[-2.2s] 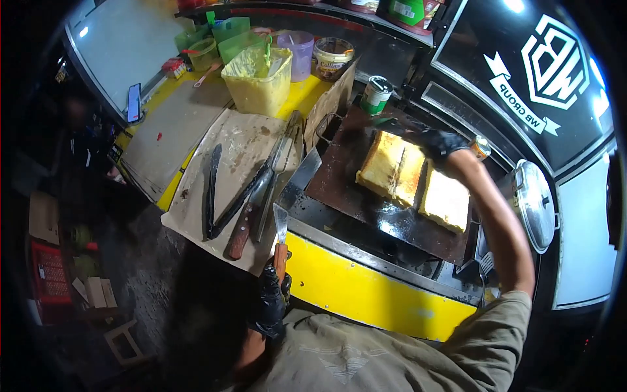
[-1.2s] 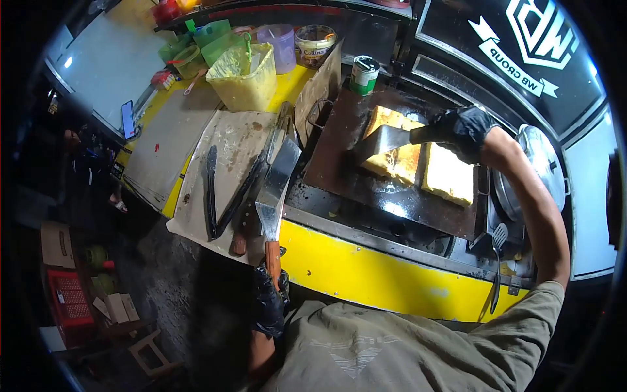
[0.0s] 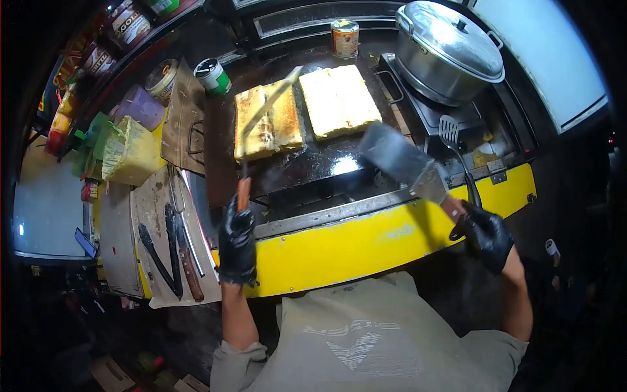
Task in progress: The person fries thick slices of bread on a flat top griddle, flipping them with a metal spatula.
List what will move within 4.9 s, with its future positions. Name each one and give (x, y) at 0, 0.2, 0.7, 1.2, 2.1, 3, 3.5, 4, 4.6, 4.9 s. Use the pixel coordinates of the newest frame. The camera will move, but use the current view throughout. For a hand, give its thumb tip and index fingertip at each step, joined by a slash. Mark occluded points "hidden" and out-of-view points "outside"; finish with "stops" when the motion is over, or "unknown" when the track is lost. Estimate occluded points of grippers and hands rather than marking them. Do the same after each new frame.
metal spatula with orange wooden handle: (245, 142) (301, 126) (309, 95) (320, 55) (320, 123) (314, 127) (288, 159) (293, 151) (202, 195) (179, 190)
wide metal spatula with dark brown handle: (419, 174) (431, 166) (434, 132) (433, 71) (371, 130) (408, 133) (414, 111) (397, 123) (348, 199) (307, 214)
thick golden toasted bread: (339, 101) (339, 101) (338, 91) (336, 66) (344, 101) (350, 102) (340, 103) stops
left hand: (246, 210)/(241, 192) (290, 172)/(283, 151) (291, 124)/(294, 115) (293, 61)/(283, 78) (315, 173)/(304, 150) (292, 155)/(327, 162) (296, 216)/(317, 231) (309, 211)/(314, 198) (210, 250)/(236, 256) (179, 246)/(203, 241)
right hand: (462, 219)/(455, 209) (485, 185)/(473, 189) (446, 81)/(414, 80) (498, 34)/(471, 27) (387, 154)/(385, 156) (419, 198)/(424, 162) (438, 170)/(434, 141) (424, 191)/(419, 162) (399, 257)/(389, 237) (349, 281)/(336, 252)

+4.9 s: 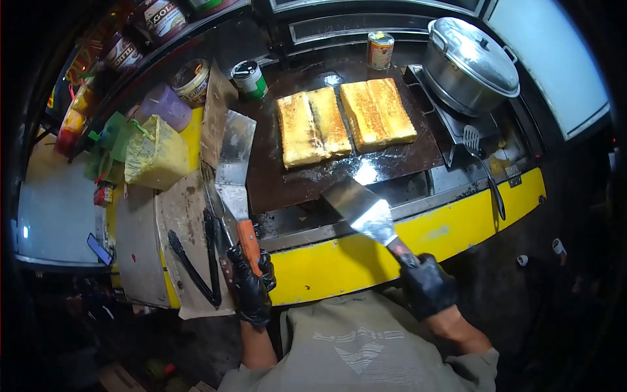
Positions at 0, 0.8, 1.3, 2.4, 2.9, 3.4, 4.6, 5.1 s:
metal spatula with orange wooden handle: (232, 194) (242, 194) (256, 178) (262, 185) (262, 185) (252, 212) (251, 236) (245, 241)
wide metal spatula with dark brown handle: (370, 218) (377, 198) (429, 131) (421, 132) (392, 82) (369, 55) (287, 93) (285, 114)
thick golden toasted bread: (377, 114) (377, 114) (377, 114) (363, 115) stops
left hand: (234, 253)/(258, 248) (233, 242)/(253, 243) (258, 227)/(277, 222) (269, 236)/(293, 252) (265, 239)/(291, 252) (265, 282)/(288, 286) (266, 301)/(290, 290) (295, 342)/(292, 337)
right hand: (409, 276)/(401, 250) (405, 266)/(403, 244) (443, 187)/(447, 170) (451, 193)/(446, 175) (422, 114)/(408, 91) (388, 61)/(374, 56) (309, 91)/(287, 94) (328, 85)/(304, 92)

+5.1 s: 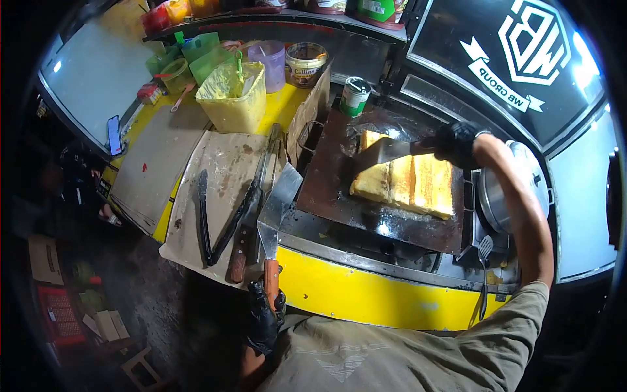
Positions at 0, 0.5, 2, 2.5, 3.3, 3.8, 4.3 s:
metal spatula with orange wooden handle: (269, 225) (272, 222) (290, 222) (306, 209) (336, 189) (327, 195) (325, 190)
wide metal spatula with dark brown handle: (390, 150) (392, 151) (389, 128) (417, 141) (464, 220) (478, 235) (431, 258)
left hand: (263, 338)/(257, 331) (264, 333)/(257, 326) (267, 335)/(260, 327) (288, 269)/(298, 277) (311, 230)/(321, 254) (303, 235)/(315, 259) (297, 237)/(310, 242)
right hand: (435, 153)/(414, 145) (430, 156)/(411, 151) (416, 134)/(407, 128) (451, 158)/(436, 146) (457, 267)/(463, 253) (474, 284)/(481, 268) (436, 316)/(439, 303)

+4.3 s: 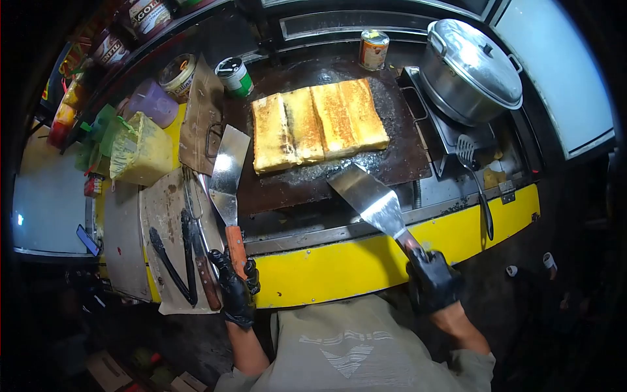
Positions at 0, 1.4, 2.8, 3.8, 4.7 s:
metal spatula with orange wooden handle: (224, 197) (216, 198) (215, 190) (213, 191) (293, 153)
wide metal spatula with dark brown handle: (378, 206) (328, 204) (359, 67) (453, 186) (410, 205)
left hand: (219, 255)/(239, 251) (212, 246)/(236, 250) (214, 245)/(244, 252) (215, 246)/(231, 243) (272, 227)/(287, 218)
right hand: (415, 271)/(411, 256) (383, 267)/(373, 236) (402, 74)/(398, 69) (496, 234)/(489, 211) (455, 256)/(451, 239)

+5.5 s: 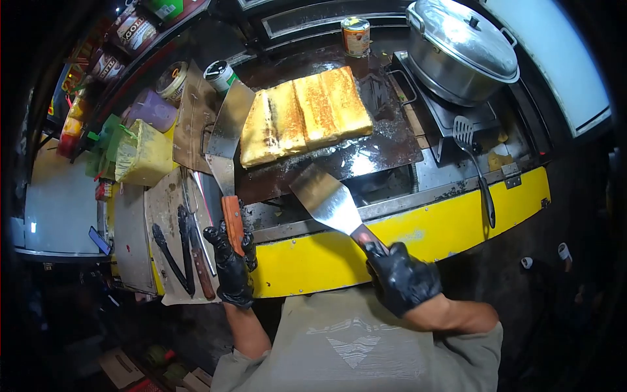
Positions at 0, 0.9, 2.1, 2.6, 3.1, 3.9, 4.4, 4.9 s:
metal spatula with orange wooden handle: (222, 163) (239, 157) (225, 202) (231, 201) (234, 226) stops
wide metal spatula with dark brown handle: (333, 206) (361, 196) (366, 191) stops
tin can with orange label: (356, 37) (356, 37) (350, 36) (322, 22) (525, 227) (435, 320) (414, 304) (423, 222)
yellow cabinet door: hidden hidden hidden hidden hidden (458, 209) (456, 233) (464, 229)
left hand: (212, 226)/(238, 219) (232, 224)/(255, 223) (247, 249)/(227, 242) (256, 251)/(235, 249) (280, 314)/(278, 300) (431, 243)/(432, 236) (440, 274)/(442, 269) (440, 283)/(442, 279)
right hand: (379, 270)/(374, 250) (417, 242)/(410, 222) (341, 25)/(352, 15) (325, 22)/outside (525, 284)/(567, 243) (435, 327)/(456, 317) (419, 308)/(430, 301) (412, 296)/(420, 290)

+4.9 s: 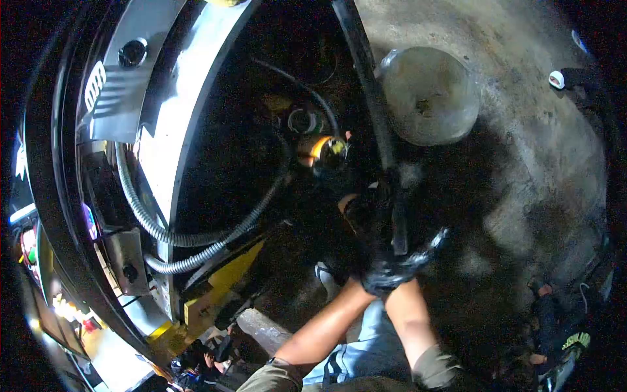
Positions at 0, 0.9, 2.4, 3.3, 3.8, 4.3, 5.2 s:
metal spatula with orange wooden handle: (126, 330) (126, 330) (126, 330) (116, 320) (121, 334) (107, 319) (115, 340)
wide metal spatula with dark brown handle: (104, 278) (104, 278) (104, 278) (99, 275) (74, 279) (78, 276) (73, 287)
thick toasted bread with a dark seam: (93, 253) (93, 253) (93, 253) (93, 253) (93, 253) (93, 253) (98, 265)
tin can with orange label: (323, 152) (322, 77) hidden hidden hidden hidden hidden
yellow cabinet door: (374, 113) (369, 94) hidden hidden hidden hidden hidden
left hand: (395, 241)/(398, 228) (362, 261)/(366, 248) (268, 320)/(269, 300) (134, 346)/(134, 348) (140, 366)/(137, 357) (127, 353)/(126, 346) (131, 371)/(129, 360)
right hand: (371, 274)/(389, 251) (347, 242)/(358, 226) (400, 258)/(402, 239) (108, 315)/(97, 299) (93, 346)/(81, 323) (89, 321)/(76, 302) (75, 316)/(68, 309)

